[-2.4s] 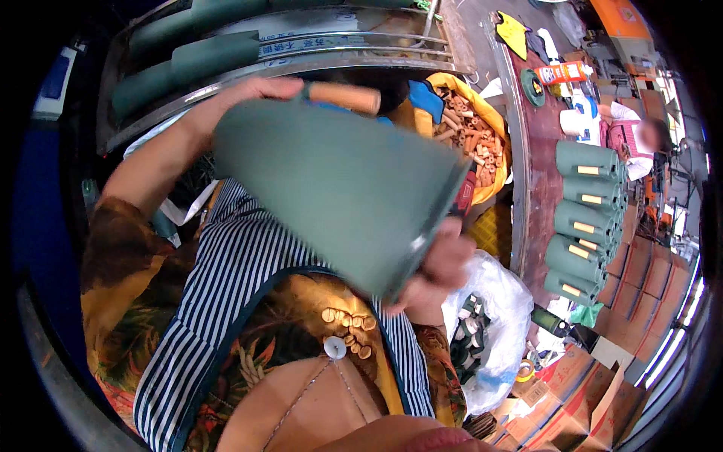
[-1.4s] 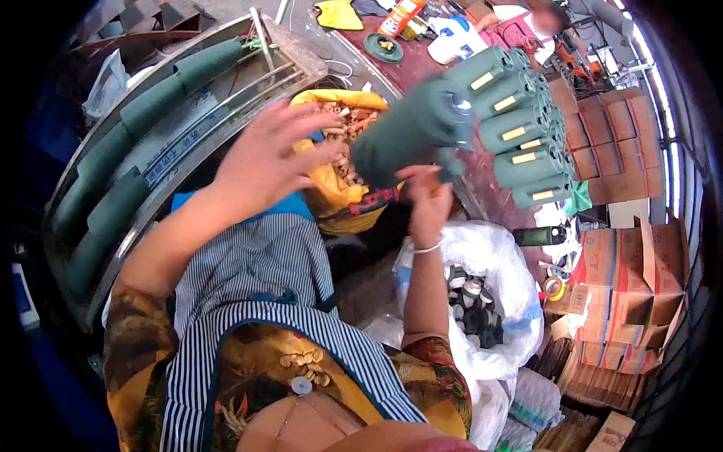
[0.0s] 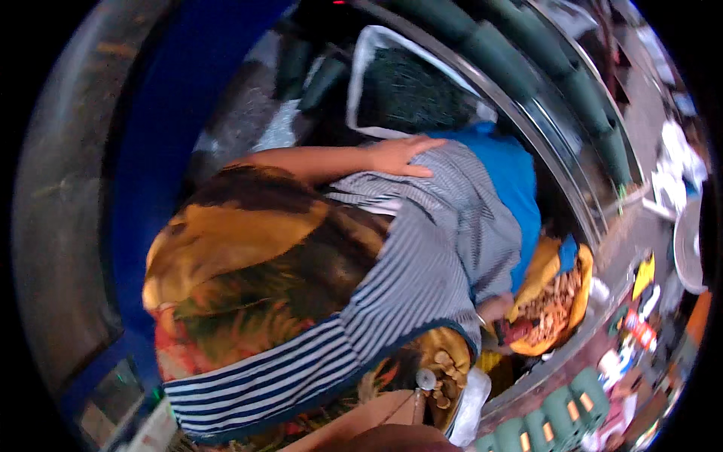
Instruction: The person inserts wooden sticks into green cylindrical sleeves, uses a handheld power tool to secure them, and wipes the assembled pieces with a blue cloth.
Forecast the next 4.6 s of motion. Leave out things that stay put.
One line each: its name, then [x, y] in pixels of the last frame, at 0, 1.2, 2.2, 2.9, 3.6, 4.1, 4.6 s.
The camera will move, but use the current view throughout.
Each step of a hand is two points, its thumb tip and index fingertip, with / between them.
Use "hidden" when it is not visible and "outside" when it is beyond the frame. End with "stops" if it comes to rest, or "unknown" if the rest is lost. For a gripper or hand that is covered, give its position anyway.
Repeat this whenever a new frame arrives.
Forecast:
green plastic jug body: hidden hidden [412, 138] [452, 151] [502, 217] [521, 209] [515, 179]
left hand: [430, 175]/[444, 144] [286, 99]/[278, 96] [361, 92]/[367, 90] [437, 96]/[444, 115] [307, 84]/[302, 73] [301, 89]/[296, 82] [392, 113]/[398, 90]
right hand: [505, 296]/[503, 292] [461, 322]/[462, 326] [432, 201]/[442, 167] [465, 200]/[455, 171] [527, 276]/[569, 273] [559, 268]/[592, 272] [553, 245]/[570, 241]

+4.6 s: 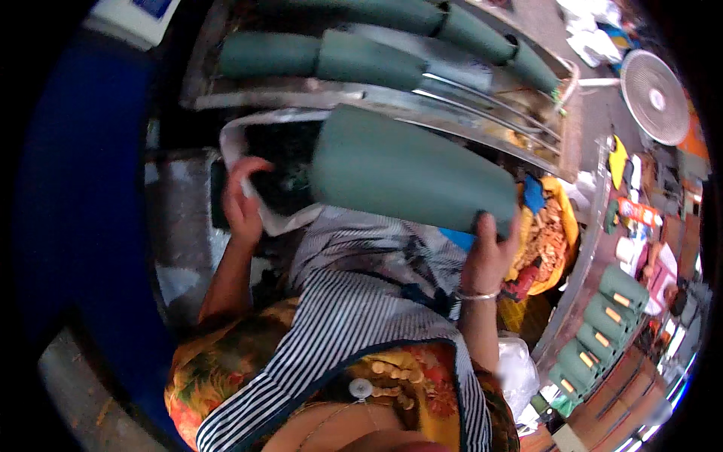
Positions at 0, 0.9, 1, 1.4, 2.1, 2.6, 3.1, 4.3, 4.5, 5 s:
green plastic jug body: [409, 173] [522, 107] [527, 111] [533, 120] stops
green plastic jug body: [371, 59] [371, 59] [371, 59] [371, 59] [389, 51] [397, 66] [413, 75] [377, 63] [511, 105] [592, 248]
blue wiping cloth: [532, 194] [532, 194] [532, 194] [532, 194] [532, 194] [532, 194] [524, 185] [561, 257] [579, 245] [572, 232]
left hand: [263, 188]/[254, 163] [484, 84]/[471, 70] [490, 92]/[478, 78] [451, 89]/[456, 70] [388, 24]/[393, 2] [370, 30]/[386, 7] [374, 43]/[393, 5] [393, 27]/[389, 7] [465, 68]/[476, 45] [532, 239]/[543, 221]
right hand: [481, 217]/[501, 196] [465, 263]/[475, 248] [464, 264]/[473, 248] [467, 262]/[475, 246] [464, 252]/[471, 240] [462, 252]/[470, 242] [530, 195]/[531, 192] [576, 269]/[578, 255] [571, 254]/[575, 239] [532, 237]/[549, 227]

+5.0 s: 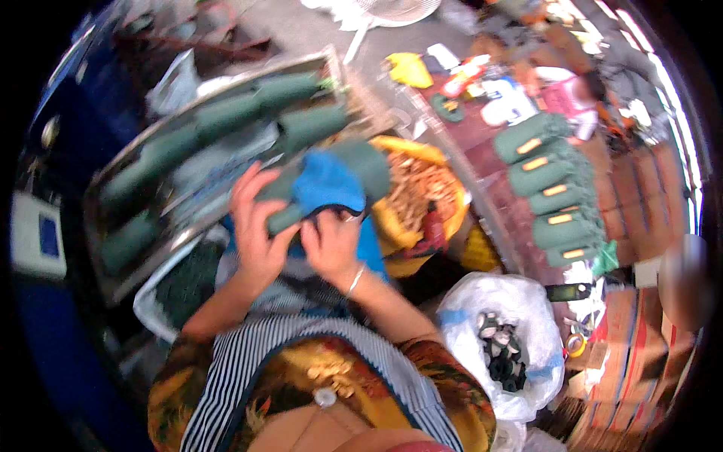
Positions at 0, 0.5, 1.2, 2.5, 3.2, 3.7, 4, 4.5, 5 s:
green plastic jug body: [333, 179] [328, 153] [299, 235] [319, 250] [316, 261] [318, 286] stops
blue wiping cloth: [328, 184] [329, 228] hidden [369, 167] stops
red power drill: [432, 234] [432, 234] hidden [434, 237] [446, 243] [404, 225] [400, 233] [380, 241] [389, 238]
left hand: [297, 224]/[281, 209] [298, 222]/[287, 211] [205, 218]/[222, 221] [278, 252]/[274, 242] [275, 266]/[272, 251] [296, 240]/[291, 190] [306, 226]/[313, 205] [261, 223]/[259, 222] [204, 259]/[199, 247]
right hand: [308, 219]/[316, 200] [358, 194]/[330, 178] [360, 215]/[350, 203] [436, 245]/[429, 247] [453, 260]/[437, 252] [442, 245]/[409, 242] [439, 253]/[408, 247] [419, 254]/[395, 247] [428, 254]/[399, 252]

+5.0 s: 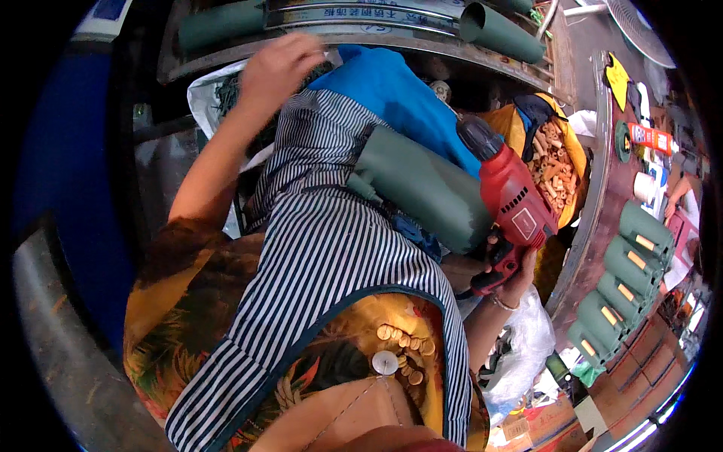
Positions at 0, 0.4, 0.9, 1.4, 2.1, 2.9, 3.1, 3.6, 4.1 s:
green plastic jug body: [424, 188] [424, 188] [424, 188] [424, 188] [424, 188] [441, 176] [439, 173] [426, 174] [421, 172]
red power drill: [514, 200] [515, 208] [512, 203] [507, 195] [509, 194] [523, 210] [522, 221] [508, 211] [499, 212]
left hand: [313, 73]/[317, 57] [451, 125]/[453, 116] [338, 39]/[334, 32] [448, 122]/[452, 113] [269, 76]/[279, 59] [438, 122]/[446, 113] [436, 110]/[438, 116] [411, 105]/[413, 127] [409, 111]/[411, 129]
right hand: [537, 251]/[514, 221] [535, 265]/[518, 232] [534, 260]/[516, 232] [534, 259]/[517, 234] [534, 261]/[514, 233] [543, 267]/[516, 245] [538, 279]/[505, 264] [532, 267]/[502, 258] [530, 266]/[499, 257]

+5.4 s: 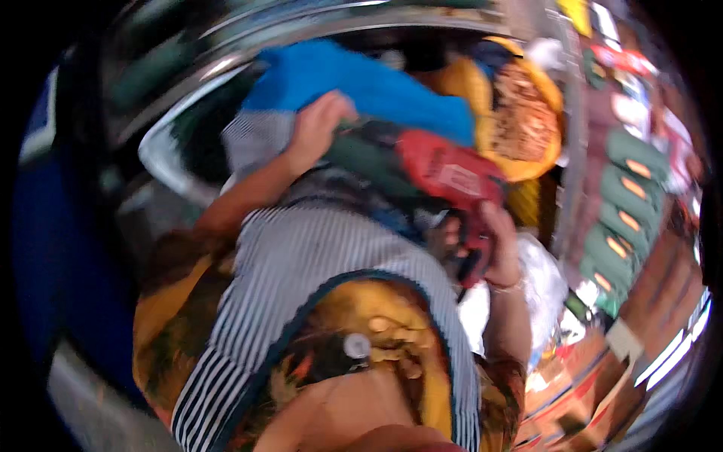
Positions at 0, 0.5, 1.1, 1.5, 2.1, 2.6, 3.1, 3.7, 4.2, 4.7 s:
green plastic jug body: [373, 160] [382, 148] [368, 122] [379, 109] [393, 103] [390, 126] [409, 140] [412, 16] [485, 104] [443, 78]
red power drill: [446, 172] [513, 241] [533, 183] [525, 159] [521, 166] stops
short wooden handle stick: hidden hidden hidden hidden [531, 115] [384, 138] [366, 95] [340, 38] [449, 111] [400, 91]
left hand: [339, 102]/[347, 113] [335, 94]/[344, 110] [334, 108]/[336, 98] [333, 79]/[333, 80] [342, 69]/[345, 82] [354, 103]/[366, 104] [333, 141]/[355, 115] [350, 62]/[363, 57] [466, 128]/[471, 134] [426, 109]/[435, 120]
right hand: [491, 202]/[463, 206] [522, 261]/[501, 241] [527, 201]/[516, 181] [521, 173]/[520, 176] [525, 123]/[532, 121] [386, 151]/[396, 130] [336, 144]/[340, 129] [482, 264]/[488, 264] [524, 275]/[525, 281] [497, 257]/[499, 259]

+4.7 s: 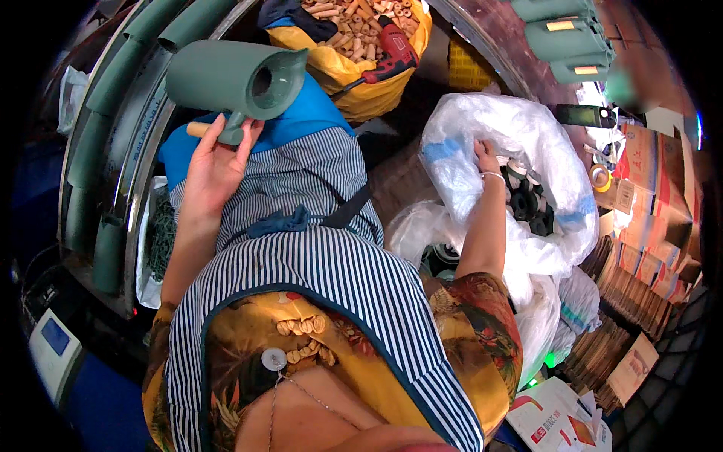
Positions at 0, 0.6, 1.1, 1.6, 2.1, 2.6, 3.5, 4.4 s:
green plastic jug body: [235, 79] [259, 75] [226, 83] [216, 72] [193, 67] [198, 69] [182, 78] [235, 154]
short wooden handle stick: [200, 130] [219, 122] [208, 134] [195, 128] [181, 124] [175, 123] [178, 131] [185, 148]
green and white screw lid: hidden [501, 145] [280, 84] [264, 67] [271, 64] [255, 73] [260, 50] hidden
left hand: [227, 117]/[250, 112] [249, 107]/[269, 102] [234, 112]/[251, 107] [218, 104]/[230, 99] [210, 103]/[223, 94] [196, 100]/[219, 91] [202, 109]/[212, 102] [169, 167]/[165, 147]
right hand: [474, 142]/[481, 141] [502, 157]/[516, 146] [306, 108]/[271, 35] [308, 56]/[241, 48] [326, 51]/[241, 47] [302, 62]/[226, 69] [247, 99]/[272, 14] [419, 253]/[434, 247]

